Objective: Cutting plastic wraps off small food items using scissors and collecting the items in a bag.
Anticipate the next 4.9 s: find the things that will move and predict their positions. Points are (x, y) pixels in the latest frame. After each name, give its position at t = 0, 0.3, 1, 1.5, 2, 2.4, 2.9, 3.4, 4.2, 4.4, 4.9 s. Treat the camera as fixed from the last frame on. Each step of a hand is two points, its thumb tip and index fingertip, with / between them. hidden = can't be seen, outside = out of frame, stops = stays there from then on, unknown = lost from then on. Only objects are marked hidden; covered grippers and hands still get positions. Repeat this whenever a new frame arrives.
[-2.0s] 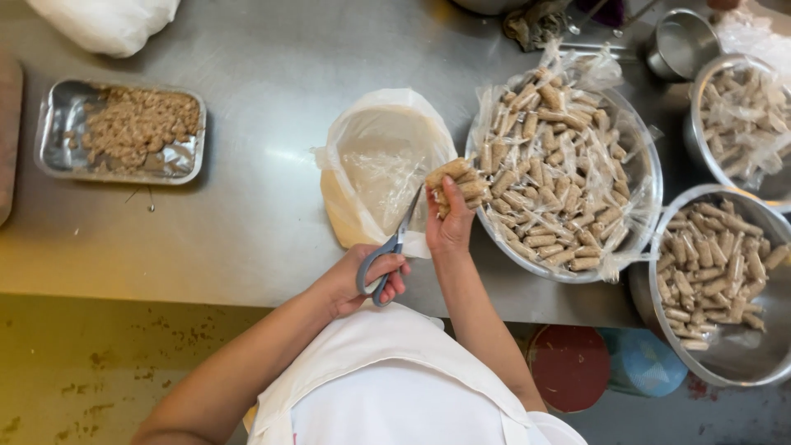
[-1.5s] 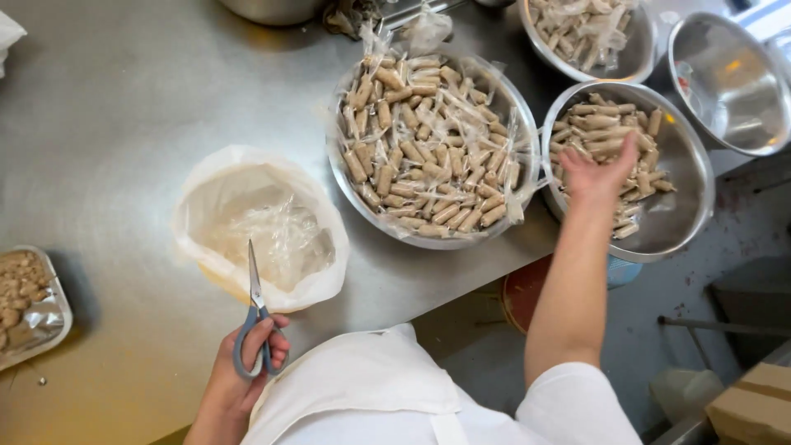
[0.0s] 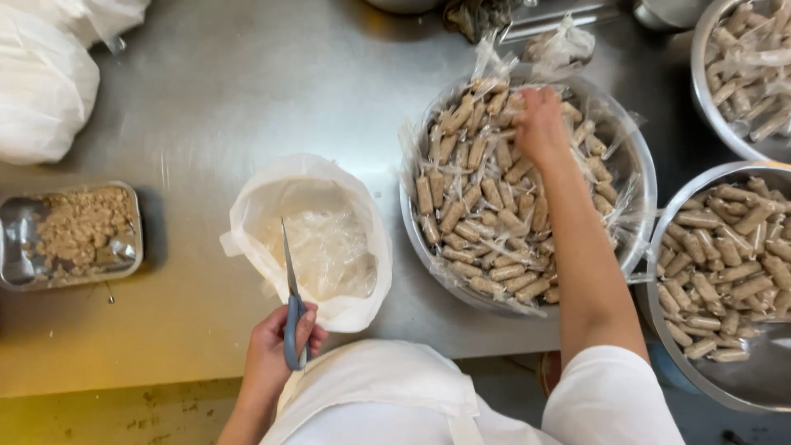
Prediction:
blue-handled scissors: (294, 300) (312, 298) (327, 284) (326, 296) (324, 293) (309, 310) (314, 337) (304, 342) (295, 342) (299, 338) (284, 333)
bunch of wrapped beige rolls: (525, 109) (572, 104) (544, 215) (494, 193) (561, 151) (543, 170) (384, 261) (373, 260) (352, 262) (346, 270) (353, 276)
left hand: (314, 312)/(320, 316) (328, 315)/(332, 310) (349, 306)/(344, 280) (345, 322)/(341, 294) (344, 316)/(342, 295) (326, 338)/(321, 312) (317, 380)/(305, 363) (304, 382)/(296, 371) (296, 378)/(300, 373) (300, 370)/(301, 367) (284, 366)/(290, 361)
right hand: (521, 131)/(517, 101) (559, 105)/(557, 93) (527, 224)/(548, 211) (479, 210)/(496, 187) (533, 168)/(561, 158) (526, 165)/(542, 156) (367, 293)/(371, 247) (372, 278)/(370, 249) (367, 256)/(351, 241) (359, 260)/(337, 248) (370, 269)/(344, 253)

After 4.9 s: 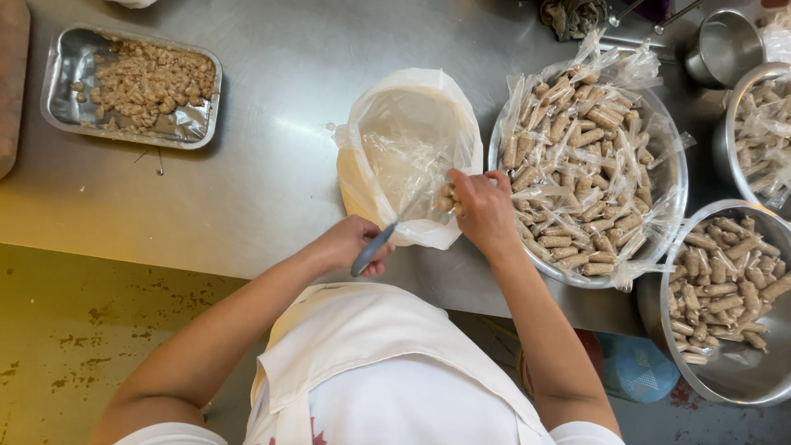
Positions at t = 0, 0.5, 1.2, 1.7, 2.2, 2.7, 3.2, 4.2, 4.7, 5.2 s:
blue-handled scissors: (393, 226) (443, 252) (429, 237) (426, 231) (416, 233) (398, 229) (390, 214) (412, 222) (418, 219) (417, 213)
bunch of wrapped beige rolls: (451, 198) (522, 155) (500, 168) (496, 166) (473, 179) (492, 195) hidden hidden hidden hidden
bunch of wrapped beige rolls: hidden hidden hidden hidden hidden hidden hidden (540, 176) (544, 188) (662, 166)
left hand: (392, 254)/(387, 256) (449, 284)/(443, 295) (433, 262)/(431, 273) (431, 260)/(429, 271) (422, 256)/(419, 269) (405, 243)/(403, 257) (401, 229)/(402, 239) (423, 240)/(423, 248) (431, 238)/(429, 248) (431, 233)/(429, 244)
right hand: (465, 197)/(455, 173) (526, 147)/(532, 130) (501, 160)/(507, 145) (509, 157)/(504, 145) (485, 167)/(479, 163) (499, 184)/(501, 182) (692, 223)/(723, 236) (535, 185)/(543, 183) (523, 208)/(536, 192) (627, 178)/(634, 166)

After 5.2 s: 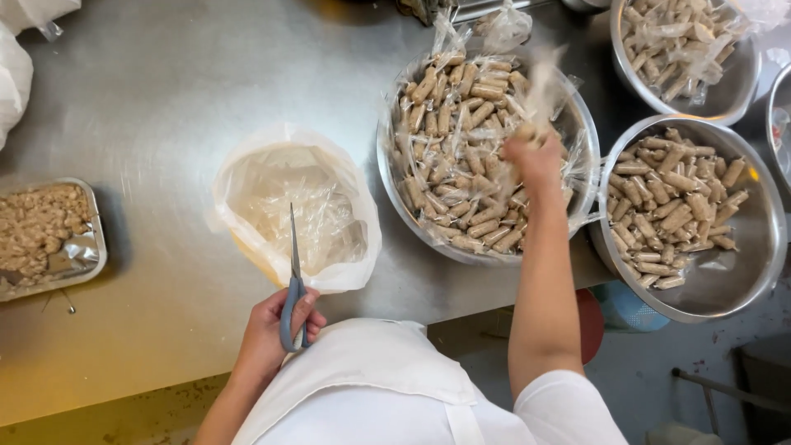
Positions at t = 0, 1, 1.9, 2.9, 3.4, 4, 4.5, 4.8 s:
blue-handled scissors: (295, 279) (336, 284) (297, 307) (289, 297) (289, 303) (312, 310) (307, 298) (305, 298)
bunch of wrapped beige rolls: (531, 132) (401, 190) (352, 226) (342, 230) (341, 246) (373, 178) (357, 195) (359, 196)
left hand: (315, 295)/(321, 303) (344, 319)/(335, 303) (299, 343)/(294, 334) (292, 332)/(292, 329) (293, 335)/(292, 335) (322, 339)/(328, 351) (320, 328)/(326, 338) (316, 324)/(322, 336)
right hand: (505, 155)/(507, 140) (392, 221)/(397, 189) (352, 260)/(349, 232) (356, 246)/(343, 226) (361, 245)/(345, 238) (367, 174)/(377, 151) (348, 196)/(359, 169) (350, 198)/(361, 174)

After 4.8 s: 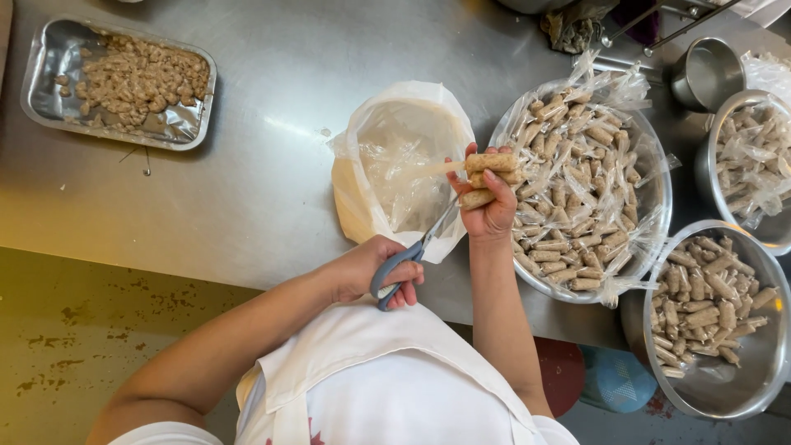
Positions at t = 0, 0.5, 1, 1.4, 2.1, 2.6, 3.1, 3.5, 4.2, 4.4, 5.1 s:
blue-handled scissors: (420, 244) (418, 239) (416, 237) (405, 237) (404, 225) (448, 209) (442, 204) (451, 203) (456, 212) stops
bunch of wrapped beige rolls: (491, 176) (486, 184) (480, 186) (495, 206) hidden hidden hidden hidden hidden hidden hidden
bunch of wrapped beige rolls: hidden hidden hidden hidden hidden (664, 190) (610, 131) (638, 207) (642, 190) (631, 192) (687, 185)
left hand: (423, 270)/(420, 283) (422, 268)/(420, 280) (421, 266)/(420, 278) (409, 257)/(405, 270) (409, 244)/(412, 253) (458, 229)/(457, 236) (454, 221)/(450, 227) (462, 222)/(457, 227) (468, 233)/(463, 234) stops
right hand: (481, 174)/(502, 157) (483, 181)/(498, 165) (478, 183)/(488, 168) (506, 200)/(504, 186) (596, 254)/(595, 250) (657, 195)/(666, 189) (605, 146)/(612, 131) (635, 221)/(646, 212) (639, 199)/(655, 189) (628, 203)/(633, 195) (657, 184)/(678, 179)

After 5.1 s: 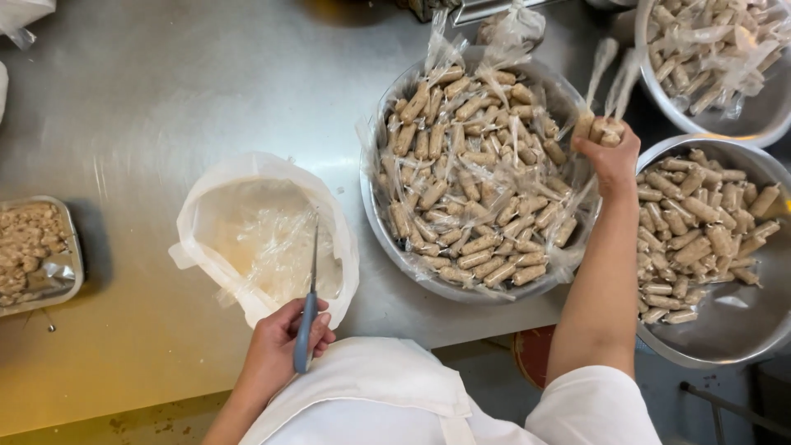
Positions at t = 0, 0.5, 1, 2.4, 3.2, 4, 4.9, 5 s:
blue-handled scissors: (311, 297) (320, 285) (305, 329) (263, 329) (237, 353) (257, 386) (257, 362) (255, 360)
bunch of wrapped beige rolls: (601, 130) (516, 133) (441, 174) (311, 250) (283, 280) (326, 233) (308, 253) (305, 256)
left hand: (329, 319)/(331, 314) (336, 307)/(337, 304) (305, 369)/(308, 345) (267, 367)/(273, 353) (246, 386)/(255, 386) (263, 429)/(273, 430) (266, 392)/(273, 399) (265, 393)/(272, 401)
right hand: (568, 141)/(590, 125) (502, 157)/(526, 122) (416, 199)/(428, 173) (321, 253)/(310, 234) (295, 266)/(272, 259) (320, 237)/(316, 206) (317, 261)/(307, 225) (316, 262)/(304, 226)

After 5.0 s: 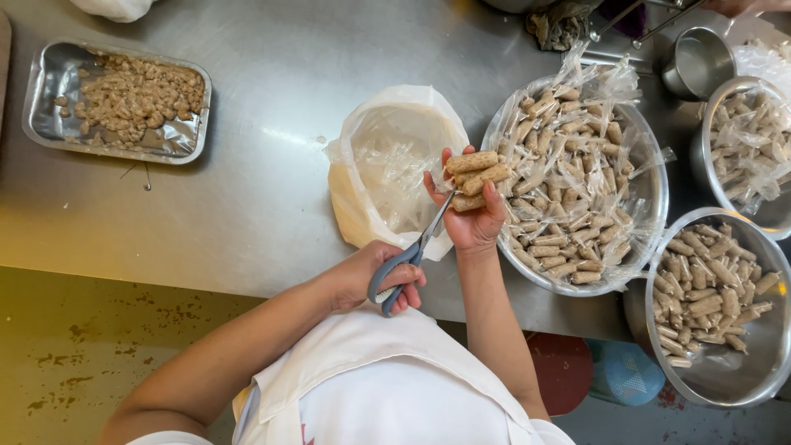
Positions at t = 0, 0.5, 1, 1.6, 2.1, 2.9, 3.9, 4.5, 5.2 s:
blue-handled scissors: (419, 245) (418, 241) (417, 238) (403, 240) (384, 231) (377, 211) (408, 207) (409, 209) (421, 211)
bunch of wrapped beige rolls: (476, 177) (477, 180) (472, 183) (469, 199) hidden hidden hidden hidden hidden
bunch of wrapped beige rolls: hidden hidden hidden hidden hidden (568, 93) (632, 171) (612, 144) (652, 126)
left hand: (423, 274)/(421, 285) (422, 269)/(421, 281) (425, 259)/(423, 274) (411, 255)/(411, 272) (388, 247)/(392, 261) (390, 223)/(393, 234) (422, 220)/(422, 229) (424, 221)/(423, 230) (436, 224)/(434, 231)
right hand: (489, 183)/(483, 153) (494, 183)/(486, 153) (488, 186)/(478, 158) (482, 199)/(476, 176) (761, 276)/(747, 300) (575, 103)/(573, 85) (624, 181)/(636, 173) (612, 161)/(617, 142) (631, 128)/(651, 127)

